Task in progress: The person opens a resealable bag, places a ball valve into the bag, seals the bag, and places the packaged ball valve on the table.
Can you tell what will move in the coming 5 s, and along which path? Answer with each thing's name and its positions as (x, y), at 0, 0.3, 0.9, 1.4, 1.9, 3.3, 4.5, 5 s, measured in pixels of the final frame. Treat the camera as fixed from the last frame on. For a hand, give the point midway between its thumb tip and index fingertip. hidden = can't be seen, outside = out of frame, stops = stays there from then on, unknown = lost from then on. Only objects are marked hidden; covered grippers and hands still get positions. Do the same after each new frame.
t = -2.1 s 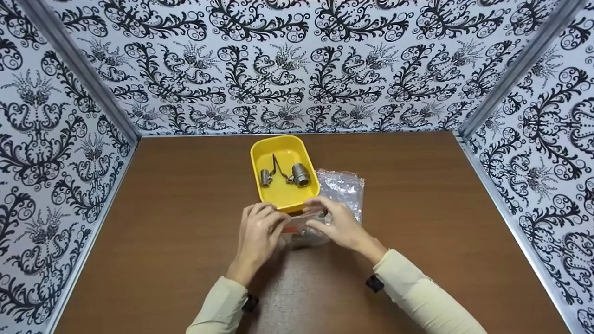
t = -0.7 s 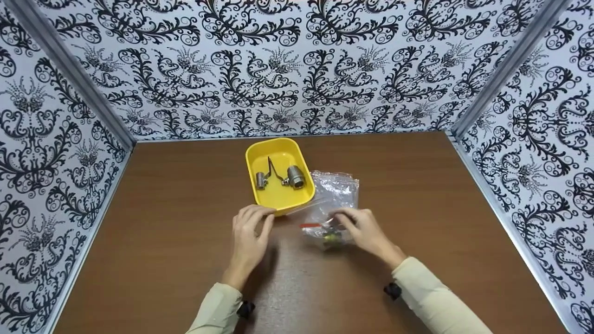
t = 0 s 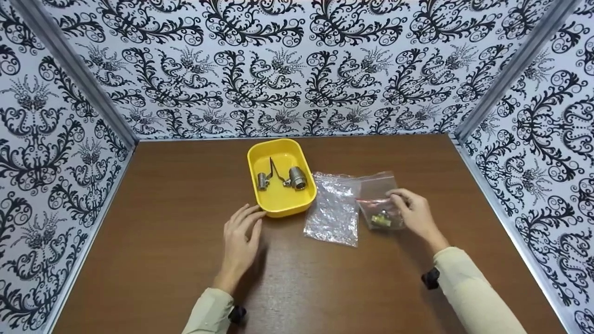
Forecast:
clear zip bag with red-handled brass valve: (380, 202) (389, 200) (401, 199) stops
clear resealable plastic bag: (333, 210) (333, 210) (333, 210) (333, 210) (333, 210) (330, 218) (320, 231) (302, 239)
left hand: (265, 220) (263, 220) (260, 222) (259, 222) (258, 221) (274, 228) (292, 234) (323, 246)
right hand: (391, 198) (404, 198) (415, 195) (419, 196) (427, 191) (350, 197) (349, 219) (335, 239)

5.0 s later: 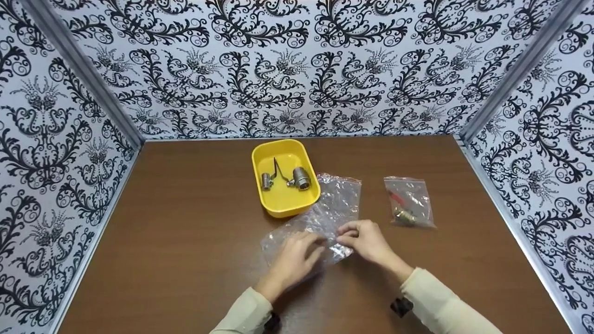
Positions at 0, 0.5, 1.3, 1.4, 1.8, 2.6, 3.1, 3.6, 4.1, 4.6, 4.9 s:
clear resealable plastic bag: (306, 238) (299, 240) (293, 240) (296, 240) (293, 240) (297, 240) (295, 242) (295, 247) stops
left hand: (326, 246) (330, 246) (325, 244) (327, 244) (326, 245) (326, 252) (324, 236) (321, 235) (320, 243) (321, 241) (319, 237)
right hand: (339, 239) (330, 243) (327, 245) (328, 244) (328, 246) (331, 230) (329, 233) (325, 235) (326, 221) stops

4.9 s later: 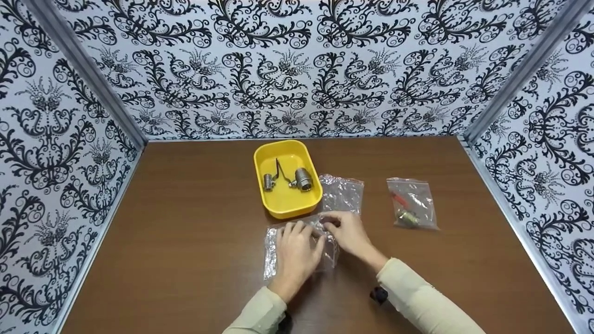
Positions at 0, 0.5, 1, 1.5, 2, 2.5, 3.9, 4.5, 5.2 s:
clear resealable plastic bag: (300, 248) (286, 250) (274, 251) (265, 250) (257, 241) (256, 241) (258, 241) (265, 242) (273, 244)
large steel ball valve with black handle: (303, 180) (303, 180) (303, 180) (301, 177) (302, 180) (291, 197) (289, 190) (312, 197) (319, 226)
left hand: (321, 238) (308, 239) (297, 232) (286, 227) (280, 230) (278, 230) (280, 232) (287, 230) (295, 228)
right hand: (323, 223) (315, 238) (305, 216) (295, 190) (298, 191) (292, 201) (287, 194) (311, 201) (318, 232)

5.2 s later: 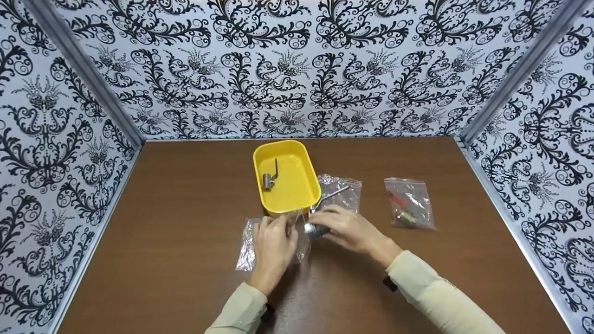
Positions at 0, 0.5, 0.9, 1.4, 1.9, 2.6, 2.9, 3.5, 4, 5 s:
clear resealable plastic bag: (272, 243) (264, 238) (273, 248) (268, 246) (268, 243) (277, 249) (282, 249) (290, 243) (294, 242) (299, 242)
large steel ball valve with black handle: (317, 225) (308, 237) (309, 235) (306, 234) (300, 236) hidden hidden (290, 246) stops
left hand: (293, 228) (296, 229) (299, 230) (302, 230) (302, 231) (292, 223) (294, 222) (288, 218) (298, 217) (310, 213)
right hand: (317, 231) (311, 249) (309, 244) (303, 254) (294, 261) (309, 244) (315, 240) (307, 232) (303, 234) (323, 232)

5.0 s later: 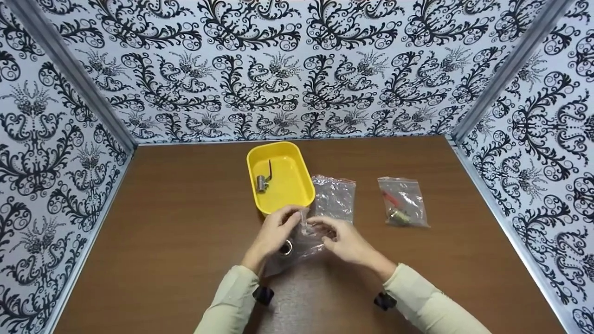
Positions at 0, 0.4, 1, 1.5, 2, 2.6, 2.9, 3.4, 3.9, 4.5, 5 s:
clear resealable plastic bag: (293, 243) (295, 242) (297, 231) (298, 238) (309, 239) stops
large steel ball valve with black handle: (285, 247) (282, 250) (291, 245) (291, 246) (308, 246) stops
left hand: (304, 213) (293, 214) (276, 212) (311, 217) (309, 222) stops
right hand: (317, 232) (323, 234) (318, 218) (310, 221) stops

